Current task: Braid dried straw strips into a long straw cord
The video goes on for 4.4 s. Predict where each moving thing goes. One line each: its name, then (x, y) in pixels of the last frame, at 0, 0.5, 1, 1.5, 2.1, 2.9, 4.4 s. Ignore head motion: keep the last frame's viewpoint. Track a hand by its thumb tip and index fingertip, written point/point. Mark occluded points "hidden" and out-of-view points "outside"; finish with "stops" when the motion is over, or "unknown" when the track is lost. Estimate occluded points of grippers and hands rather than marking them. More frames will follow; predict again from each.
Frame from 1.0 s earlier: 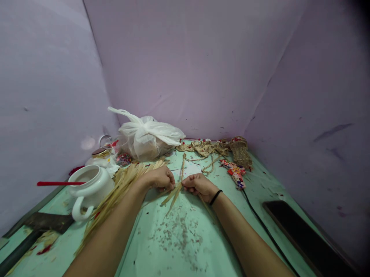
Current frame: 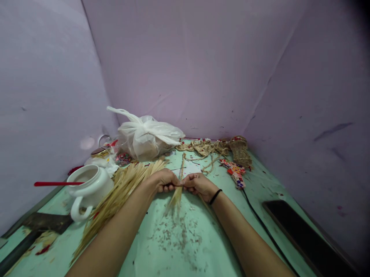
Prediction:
right hand: (182, 184)/(184, 185) (182, 184)/(184, 183) (185, 185)/(185, 185) (185, 186)/(185, 187) (184, 191)/(184, 195) (184, 181)/(184, 183) (184, 188)/(184, 189)

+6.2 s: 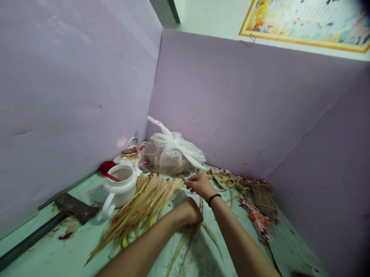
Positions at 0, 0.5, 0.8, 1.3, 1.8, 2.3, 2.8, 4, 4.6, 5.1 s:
dried straw strip: hidden (176, 190) (233, 201) (220, 240) (221, 246) (225, 245) hidden (226, 244) (220, 236) hidden
right hand: (186, 182)/(186, 186) (180, 173)/(180, 175) (224, 174)/(224, 177) (207, 216)/(208, 222) (208, 217)/(208, 222) (205, 219)/(207, 222) (204, 218)/(206, 220) (205, 219)/(206, 225) (207, 221)/(206, 223) (207, 222)/(208, 219)

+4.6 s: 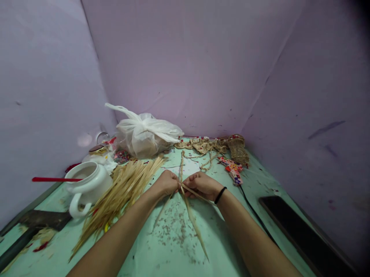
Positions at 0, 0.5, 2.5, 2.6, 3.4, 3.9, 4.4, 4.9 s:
left hand: (179, 187)/(179, 190) (179, 185)/(179, 190) (191, 203)/(191, 202) (182, 185)/(182, 188) (183, 189)/(181, 193) (181, 189)/(179, 190) (184, 187)/(179, 189) (177, 193)/(177, 197)
right hand: (185, 186)/(184, 189) (184, 188)/(184, 185) (184, 190)/(184, 188) (184, 190)/(184, 189) (187, 188)/(189, 192) (185, 193)/(185, 194) (190, 183)/(189, 183) (185, 192)/(187, 194)

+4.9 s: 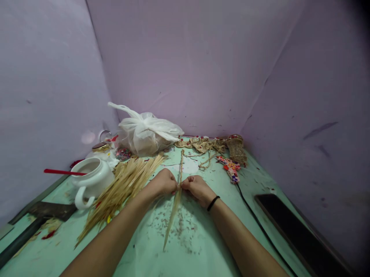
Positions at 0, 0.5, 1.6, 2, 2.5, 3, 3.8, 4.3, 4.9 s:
right hand: (184, 188)/(185, 190) (186, 189)/(186, 188) (186, 193)/(183, 195) (189, 179)/(187, 184) (183, 191)/(185, 194) (183, 188)/(184, 190) (185, 188)/(184, 192) (182, 196)/(180, 201) (182, 191)/(187, 195)

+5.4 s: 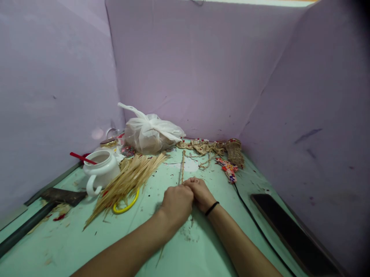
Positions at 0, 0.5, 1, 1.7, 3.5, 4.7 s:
dried straw strip: hidden hidden hidden hidden (177, 168) (200, 217)
left hand: (185, 196)/(187, 194) (180, 181)/(182, 184) (182, 188)/(180, 189) (181, 187)/(176, 187) (186, 187)/(183, 186) (182, 187)/(180, 189)
right hand: (185, 186)/(187, 188) (183, 184)/(186, 186) (188, 188)/(187, 192) (184, 182)/(182, 187) (169, 142)/(169, 143) (184, 190)/(184, 193)

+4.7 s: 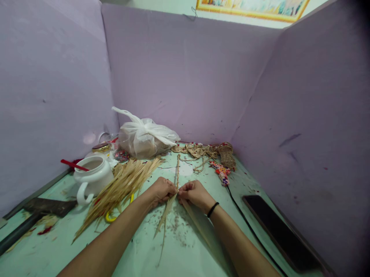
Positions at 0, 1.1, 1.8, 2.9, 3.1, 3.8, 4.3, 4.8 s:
dried straw strip: (195, 222) (186, 235) (191, 234) (152, 228) (154, 230) (145, 245) (159, 238) (155, 237)
left hand: (177, 191)/(175, 194) (175, 197)/(173, 199) (177, 193)/(178, 195) (176, 193)/(175, 195) (177, 192)/(175, 194) (174, 195)/(173, 197) (174, 183)/(175, 187) (177, 193)/(177, 195)
right hand: (179, 195)/(179, 198) (178, 193)/(179, 196) (177, 192)/(179, 195) (177, 193)/(182, 191) stops

